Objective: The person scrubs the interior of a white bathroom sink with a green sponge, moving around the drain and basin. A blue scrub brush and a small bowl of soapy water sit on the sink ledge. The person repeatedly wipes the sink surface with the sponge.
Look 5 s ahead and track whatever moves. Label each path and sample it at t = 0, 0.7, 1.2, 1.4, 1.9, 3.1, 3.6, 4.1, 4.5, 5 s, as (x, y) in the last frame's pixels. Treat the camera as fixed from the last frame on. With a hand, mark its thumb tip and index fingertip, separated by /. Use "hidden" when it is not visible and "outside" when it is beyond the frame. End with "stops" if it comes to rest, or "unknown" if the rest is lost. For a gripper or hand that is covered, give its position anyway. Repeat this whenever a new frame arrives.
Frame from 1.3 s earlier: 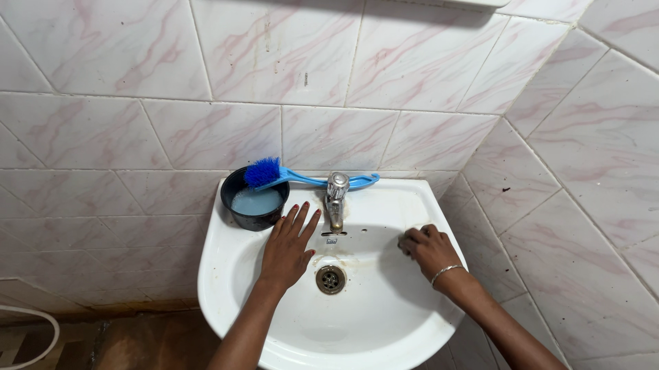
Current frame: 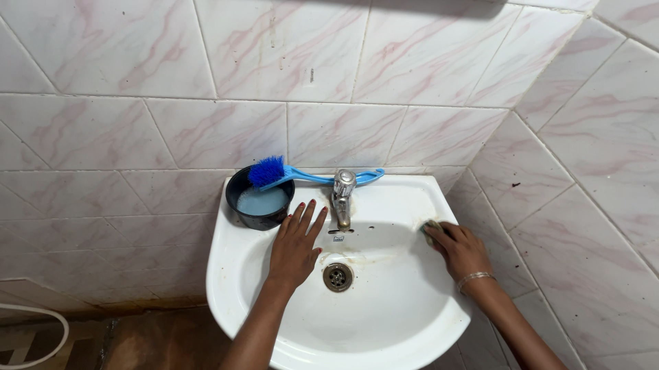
small green sponge: (429, 230) (416, 225) (422, 219) (443, 261) (429, 212) (440, 300) (349, 332) (310, 332) (328, 301) (347, 266)
right hand: (434, 243)/(428, 228) (426, 235)/(416, 223) (427, 227)/(421, 215) (447, 270)/(438, 254) (436, 221)/(429, 210) (447, 316)/(432, 292) (357, 332)/(346, 329) (327, 332)/(314, 327) (422, 295)/(416, 293) (342, 254)/(326, 249)

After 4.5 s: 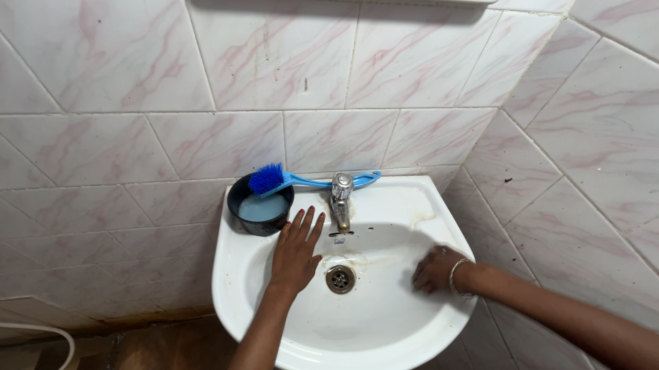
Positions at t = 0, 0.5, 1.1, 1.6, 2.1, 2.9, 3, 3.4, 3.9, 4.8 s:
small green sponge: (332, 301) (349, 266) (367, 230) (377, 233) hidden hidden hidden (382, 235) (342, 327) (358, 252)
left hand: (319, 257)/(322, 212) (314, 253)/(323, 210) (323, 250)/(320, 211) (329, 246)/(323, 213) stops
right hand: (424, 292)/(418, 289) (344, 255)/(328, 251) (386, 239)/(371, 234) (394, 241)/(379, 241) (353, 253)/(343, 252) (349, 256)/(338, 251) (337, 261)/(327, 256) (397, 249)/(382, 243) (355, 330)/(344, 325) (362, 268)/(361, 253)

